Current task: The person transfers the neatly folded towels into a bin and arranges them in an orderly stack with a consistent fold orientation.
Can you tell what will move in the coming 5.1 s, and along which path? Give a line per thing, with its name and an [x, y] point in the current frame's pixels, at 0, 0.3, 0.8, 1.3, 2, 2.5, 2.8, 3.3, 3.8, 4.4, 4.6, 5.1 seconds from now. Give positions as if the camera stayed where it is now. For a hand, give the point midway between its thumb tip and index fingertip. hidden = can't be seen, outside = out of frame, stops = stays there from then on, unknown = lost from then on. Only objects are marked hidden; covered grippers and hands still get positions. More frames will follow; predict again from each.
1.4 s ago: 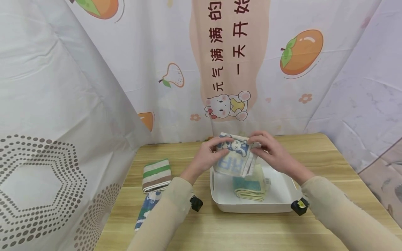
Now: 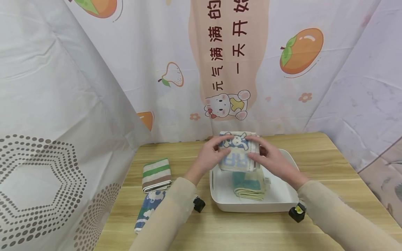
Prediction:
cream towel with blue cartoon print: [238, 151] [240, 153] [240, 155] [243, 158] [247, 163] [249, 169] [250, 170] [250, 173] [251, 176] stops
left hand: [231, 143] [233, 147] [232, 149] [235, 151] [239, 157] [240, 161] [241, 166] [242, 169] [241, 170] [241, 173] stops
right hand: [247, 147] [248, 146] [248, 148] [250, 150] [253, 155] [255, 162] [255, 163] [255, 164] [255, 167] [255, 171] stops

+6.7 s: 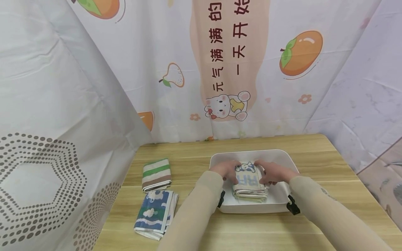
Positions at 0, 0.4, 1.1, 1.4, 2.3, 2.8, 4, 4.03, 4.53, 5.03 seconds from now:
left hand: [239, 175] [239, 175] [236, 171] [231, 167] [199, 167] [186, 170] [151, 185] [150, 186] [143, 193] [144, 200]
right hand: [256, 175] [257, 175] [260, 173] [261, 170] [276, 160] [284, 156] [290, 160] stops

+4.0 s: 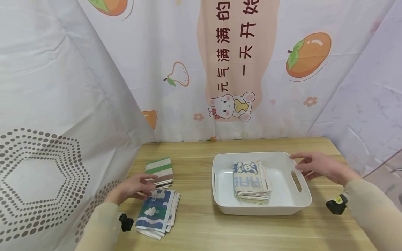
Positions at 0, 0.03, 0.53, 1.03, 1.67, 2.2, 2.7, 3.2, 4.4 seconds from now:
blue and green patterned towel: [158, 213] [158, 213] [158, 213] [158, 212] [161, 212] [162, 212] [165, 210] [170, 204] [179, 184]
left hand: [154, 184] [153, 185] [145, 192] [146, 198] [153, 198] [156, 195] [161, 191] [166, 186] [176, 169]

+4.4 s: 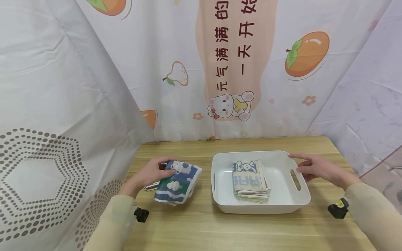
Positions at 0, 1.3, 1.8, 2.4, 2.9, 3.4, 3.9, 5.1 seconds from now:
blue and green patterned towel: [177, 182] [191, 159] [205, 154] [226, 156] [234, 159] [237, 161] [238, 164] [243, 169]
left hand: [175, 168] [187, 146] [201, 140] [222, 143] [229, 148] [233, 149] [233, 151] [239, 159]
right hand: [294, 164] [296, 158] [293, 157] [273, 151] [262, 151] [253, 150] [252, 150] [256, 148]

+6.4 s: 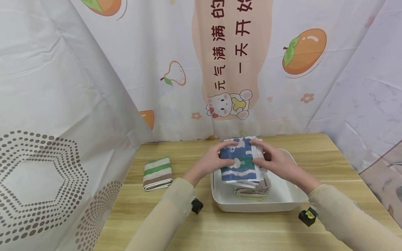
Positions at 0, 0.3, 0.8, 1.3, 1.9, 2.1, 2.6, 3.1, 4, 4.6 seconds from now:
blue and green patterned towel: [241, 161] [245, 164] [250, 168] [251, 170] [251, 174] stops
left hand: [236, 153] [239, 157] [243, 162] [244, 166] [244, 170] [243, 170] [241, 170] [242, 172] [237, 166] [220, 151]
right hand: [251, 152] [253, 154] [256, 157] [257, 160] [257, 165] [256, 167] [257, 170] [258, 173] [259, 170] [260, 171]

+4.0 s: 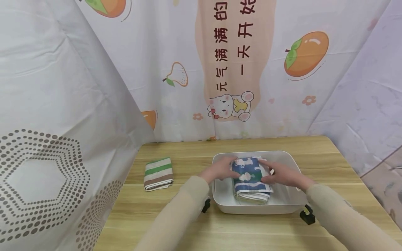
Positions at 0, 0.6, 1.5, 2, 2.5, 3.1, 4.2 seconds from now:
left hand: [238, 168] [221, 152] [173, 155] [157, 161] [151, 165] [146, 170] [150, 180]
right hand: [260, 172] [261, 173] [275, 163] [285, 159] [290, 160] [294, 164] [294, 163]

